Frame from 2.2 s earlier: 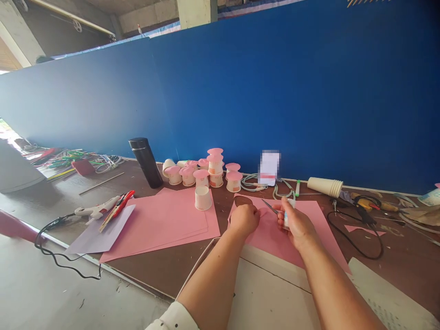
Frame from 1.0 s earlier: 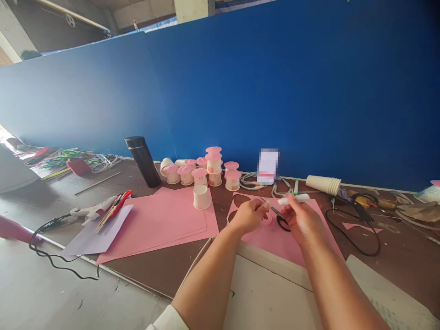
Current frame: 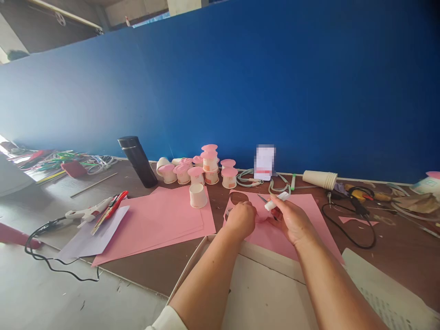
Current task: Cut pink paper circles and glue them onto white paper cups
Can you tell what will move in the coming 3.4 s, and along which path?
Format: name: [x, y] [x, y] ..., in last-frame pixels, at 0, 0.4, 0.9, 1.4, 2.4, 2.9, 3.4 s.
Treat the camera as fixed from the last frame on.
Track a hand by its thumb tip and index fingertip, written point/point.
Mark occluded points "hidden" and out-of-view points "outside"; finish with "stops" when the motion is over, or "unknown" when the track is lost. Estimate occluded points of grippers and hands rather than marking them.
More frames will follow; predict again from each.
white glue stick: [276, 201] [274, 200] [272, 200] [265, 202] [260, 203] [261, 206] [269, 200]
left hand: [249, 218]/[253, 220] [257, 215]/[256, 209] [251, 205]/[250, 209] [249, 211]/[251, 210] [250, 217]/[249, 210] [249, 218]/[249, 211] unknown
right hand: [269, 194]/[268, 198] [268, 193]/[267, 198] [263, 199]/[266, 206] [257, 204]/[260, 205] [257, 209]/[257, 209] [259, 214]/[259, 215] [262, 202]/[264, 202]

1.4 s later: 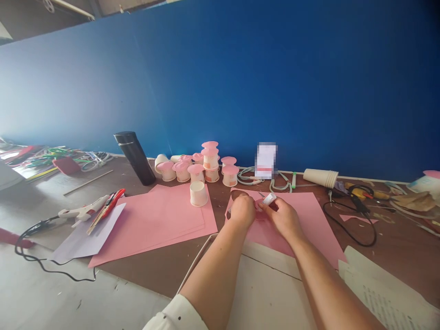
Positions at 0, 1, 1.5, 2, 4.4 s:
right hand: [260, 203]/[262, 203] [259, 207]/[259, 207] [261, 212]/[261, 213] [265, 201]/[267, 200] [261, 205]/[261, 202]

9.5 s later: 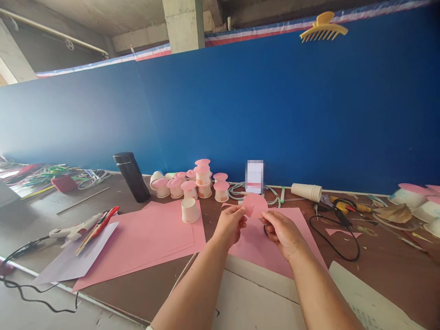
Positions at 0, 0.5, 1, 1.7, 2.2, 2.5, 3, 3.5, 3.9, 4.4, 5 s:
pink paper circle: [255, 206] [262, 217] [263, 219] [263, 222] [254, 209] [257, 210] [265, 211] [265, 214] [263, 213] [260, 212] [257, 208]
left hand: [248, 206]/[248, 211] [254, 214]/[253, 219] [254, 215]/[255, 224] [254, 216]/[257, 221] [248, 208]/[250, 212] [250, 209]/[252, 211] [255, 216]/[260, 218] [257, 217]/[260, 220] [256, 216]/[260, 219] [254, 214]/[256, 216] [252, 211]/[253, 214]
right hand: [261, 212]/[264, 220] [263, 211]/[260, 211] [263, 213]/[263, 217] [262, 218]/[263, 217] [252, 215]/[252, 214] [253, 212]/[255, 214] [262, 210]/[263, 212] [263, 213]/[266, 213] [263, 215]/[267, 216] [261, 213]/[263, 213] [260, 212]/[261, 211]

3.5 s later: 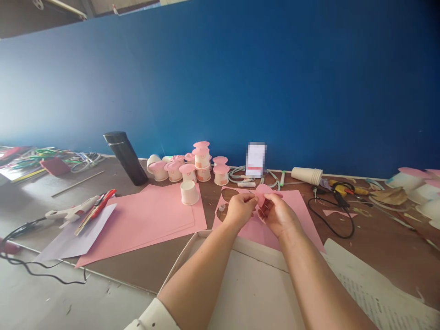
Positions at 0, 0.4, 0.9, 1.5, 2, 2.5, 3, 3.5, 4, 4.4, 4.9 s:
pink paper circle: [265, 195] [264, 194] [260, 193] [257, 190] [253, 188] [257, 189] stops
left hand: [257, 198]/[260, 201] [256, 198]/[260, 200] [254, 195]/[257, 198] [252, 192]/[253, 195] [248, 190]/[249, 194] [251, 191]/[252, 194] [251, 192]/[252, 195] [251, 192]/[253, 194] [252, 193]/[253, 197] [253, 194]/[254, 197] [257, 195]/[253, 200]
right hand: [264, 194]/[266, 195] [263, 196]/[267, 197] [261, 194]/[264, 194] [260, 193]/[261, 193] [258, 193]/[257, 194] [258, 193]/[261, 197] [257, 194]/[258, 199] stops

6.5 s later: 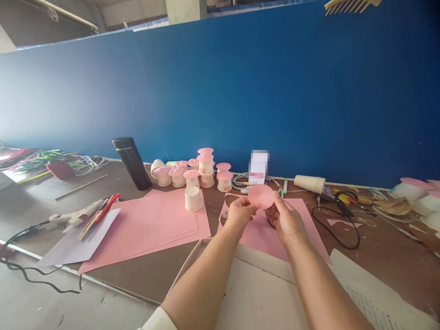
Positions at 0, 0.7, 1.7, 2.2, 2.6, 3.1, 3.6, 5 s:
pink paper circle: [261, 196] [264, 202] [266, 201] [268, 199] [270, 198] [265, 202] [265, 201] [262, 205]
left hand: [261, 204]/[258, 204] [267, 205]/[262, 208] [251, 202]/[259, 199] [259, 207]/[256, 185] [247, 200]/[245, 195] [260, 200]/[255, 205] [261, 200]/[251, 210] [263, 203]/[258, 206]
right hand: [272, 194]/[267, 195] [268, 197]/[268, 196] [279, 189]/[269, 199] [274, 201]/[280, 200] [278, 200]/[276, 192] [272, 202]/[269, 191] [267, 198]/[263, 192] [268, 195]/[266, 193]

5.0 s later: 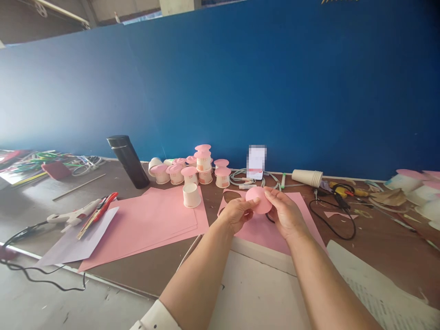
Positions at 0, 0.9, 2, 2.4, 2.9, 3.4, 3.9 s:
pink paper circle: [259, 200] [269, 195] [266, 196] [258, 199] [265, 195] [262, 194] [264, 198]
left hand: [260, 198]/[255, 201] [258, 195]/[255, 199] [266, 205]/[265, 201] [262, 198]/[259, 201] [257, 193]/[254, 201] [259, 196]/[252, 203] [255, 191]/[257, 200]
right hand: [265, 190]/[263, 188] [276, 187]/[278, 186] [273, 188]/[275, 186] [264, 190]/[267, 187] [273, 188]/[275, 186] [267, 187]/[264, 187] [268, 191]/[270, 188]

